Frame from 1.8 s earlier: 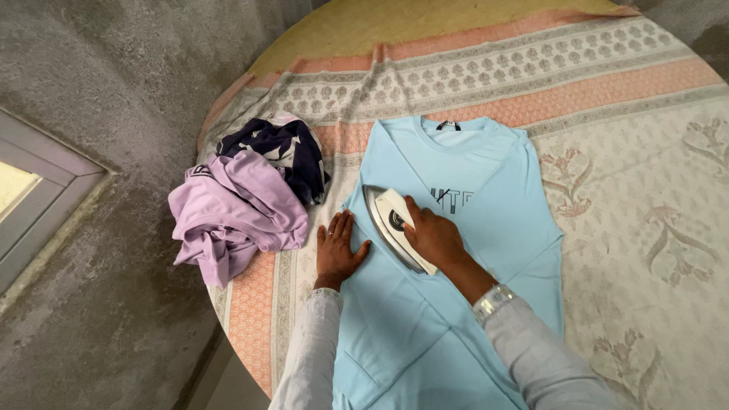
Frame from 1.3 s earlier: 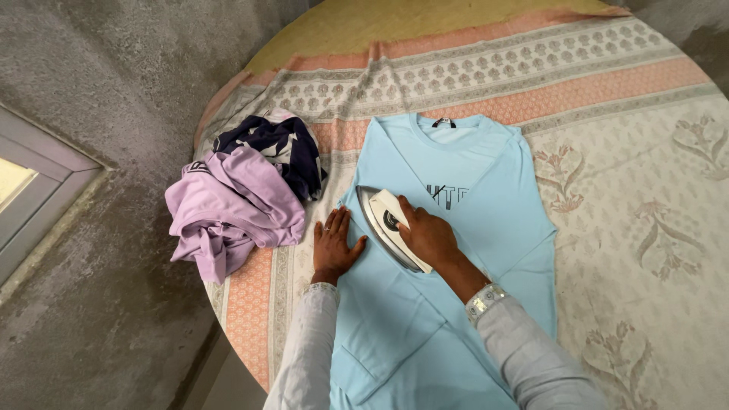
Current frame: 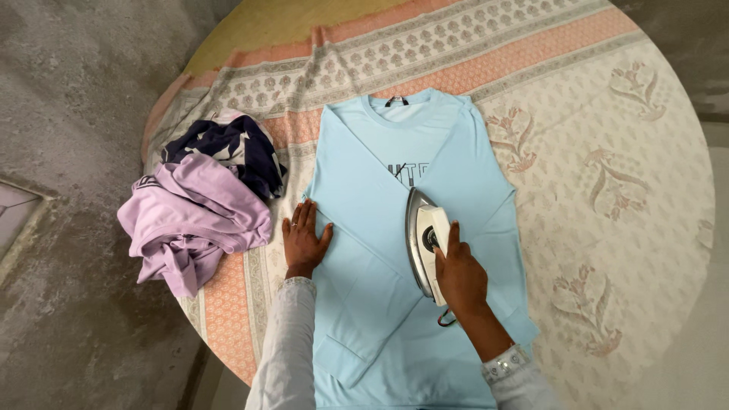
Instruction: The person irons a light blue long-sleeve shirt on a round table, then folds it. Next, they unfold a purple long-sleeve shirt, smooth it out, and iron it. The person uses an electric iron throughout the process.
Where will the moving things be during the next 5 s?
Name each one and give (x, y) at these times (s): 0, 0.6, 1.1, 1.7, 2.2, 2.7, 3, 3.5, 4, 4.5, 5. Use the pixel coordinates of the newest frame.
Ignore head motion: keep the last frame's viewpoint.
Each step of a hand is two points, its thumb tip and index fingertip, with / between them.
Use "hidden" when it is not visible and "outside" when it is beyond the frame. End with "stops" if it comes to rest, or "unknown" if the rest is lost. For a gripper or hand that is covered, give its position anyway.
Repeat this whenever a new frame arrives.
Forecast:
white electric iron: (428, 244) (453, 275) (461, 277) (494, 317) (514, 326) (528, 321) (531, 322) (530, 335) (538, 329) (537, 335) (499, 289)
left hand: (329, 225)/(312, 203) (393, 259)/(389, 236) (406, 265)/(398, 243) (407, 268)/(399, 245) stops
right hand: (438, 254)/(460, 228) (457, 273)/(482, 245) (466, 284)/(491, 258) (501, 321)/(530, 297) (522, 336)/(553, 316) (537, 339)/(571, 321) (540, 340)/(574, 323) (543, 344)/(575, 326) (547, 343)/(580, 326) (548, 347)/(581, 328) (513, 303)/(530, 271)

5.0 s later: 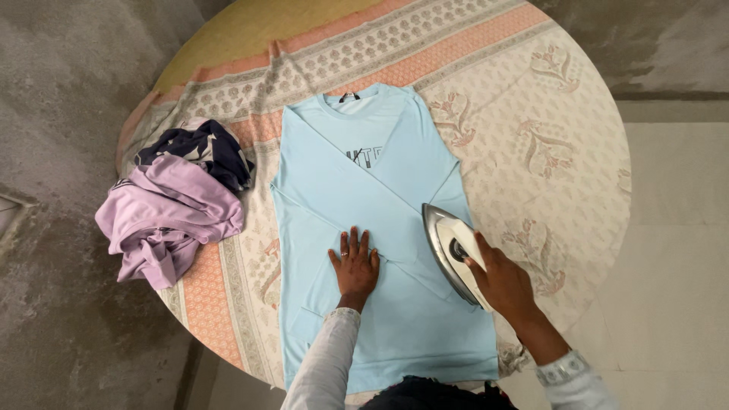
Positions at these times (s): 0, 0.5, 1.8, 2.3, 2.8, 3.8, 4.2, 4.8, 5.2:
white electric iron: (454, 253) (415, 232) (399, 211) (382, 197) (357, 199) (357, 184) (379, 199) (422, 231) (429, 238)
left hand: (375, 252)/(365, 231) (375, 251)/(365, 231) (375, 252)/(365, 232) (374, 252)/(364, 232) (375, 254)/(363, 233) (373, 254)/(355, 234) (375, 250)/(356, 230) (377, 246)/(360, 228) (442, 307)/(423, 275)
right hand: (467, 263)/(479, 233) (426, 232)/(433, 203) (408, 212)/(414, 185) (390, 195)/(395, 168) (364, 197)/(369, 170) (364, 179)/(367, 151) (386, 196)/(391, 167) (433, 237)/(441, 208) (438, 242)/(452, 214)

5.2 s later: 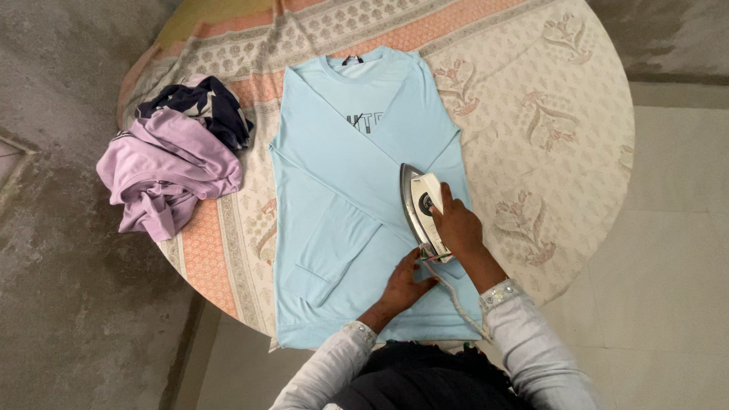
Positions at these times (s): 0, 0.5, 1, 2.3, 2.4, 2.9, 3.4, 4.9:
white electric iron: (424, 211) (466, 255) (474, 270) (455, 257) (439, 240) (364, 217) (311, 189) (450, 292)
left hand: (433, 279)/(417, 248) (455, 323)/(455, 319) (369, 290)/(368, 280) (324, 291)/(311, 269) (324, 292)/(311, 270) (324, 296)/(312, 274) (325, 293)/(313, 272) (324, 287)/(313, 266)
right hand: (433, 215)/(448, 188) (475, 257)/(494, 231) (483, 267)/(505, 244) (464, 260)/(480, 236) (447, 241)/(460, 218) (366, 211)/(373, 186) (312, 182)/(315, 157) (468, 300)/(485, 267)

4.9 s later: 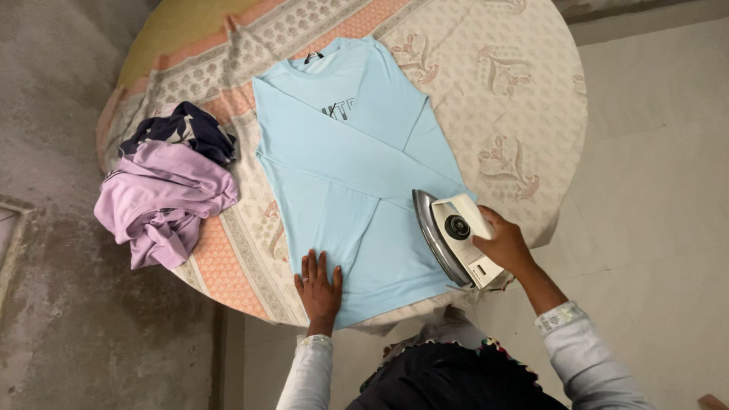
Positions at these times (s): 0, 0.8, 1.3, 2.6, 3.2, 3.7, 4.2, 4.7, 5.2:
white electric iron: (454, 236) (513, 160) (521, 154) stops
light blue long-sleeve shirt: (359, 178) (359, 178) (359, 178) (353, 133) (342, 116) (340, 114) (350, 114) (348, 107) (348, 107)
left hand: (338, 268)/(322, 253) (341, 273)/(321, 259) (331, 302)/(311, 299) (245, 135)/(259, 135) (288, 91)/(271, 82) (270, 172)/(257, 181) (273, 185)/(276, 190) (279, 162)/(261, 159) (307, 167)/(285, 156)
right hand: (472, 238)/(479, 204) (533, 161)/(527, 156) (514, 191)/(518, 181) (430, 60)/(427, 72) (367, 66)/(376, 47) (430, 128)/(450, 124) (448, 120)/(451, 123) (418, 116)/(436, 96) (404, 122)/(419, 105)

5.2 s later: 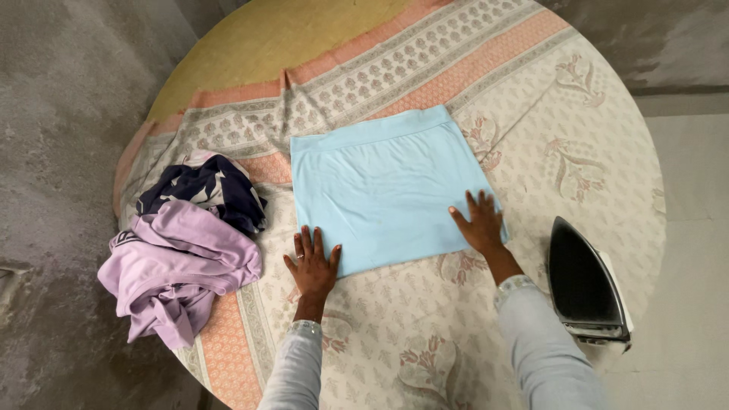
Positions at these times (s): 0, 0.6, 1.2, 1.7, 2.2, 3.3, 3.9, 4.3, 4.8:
white electric iron: (587, 284) (592, 278) (564, 273) (478, 193) (460, 158) (460, 139) (461, 156) (459, 164) (464, 182)
left hand: (339, 247)/(315, 228) (346, 266)/(329, 250) (340, 257)/(317, 248) stops
right hand: (453, 213)/(470, 193) (610, 280)/(607, 279) (575, 268)/(586, 253) (483, 188)/(494, 167) (466, 152)/(479, 130) (465, 134)/(476, 107) (467, 144)/(479, 117) (467, 157)/(477, 128) (469, 173)/(476, 143)

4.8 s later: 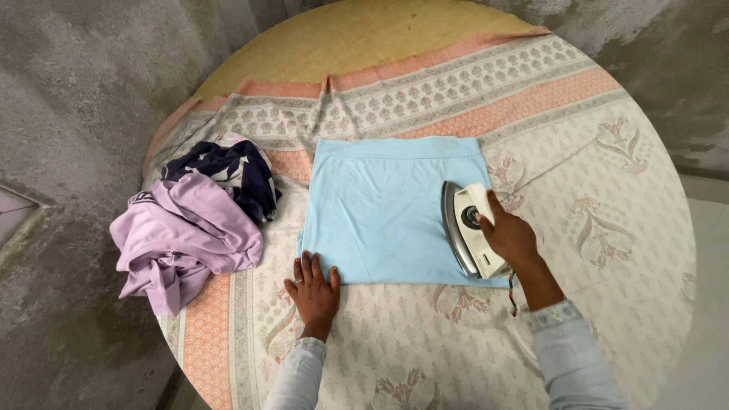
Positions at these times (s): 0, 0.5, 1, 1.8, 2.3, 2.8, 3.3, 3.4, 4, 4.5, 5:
white electric iron: (470, 227) (451, 237) (446, 245) (447, 253) (482, 258) (479, 238) (465, 204) (463, 195) (447, 188) (437, 200) (427, 217)
right hand: (479, 219)/(492, 191) (460, 231)/(474, 203) (455, 238)/(470, 210) (454, 254)/(469, 225) (494, 256)/(514, 231) (489, 233)/(509, 209) (472, 195)/(488, 169) (471, 188)/(485, 162) (454, 183)/(465, 156) (446, 197)/(453, 168) (435, 208)/(440, 177)

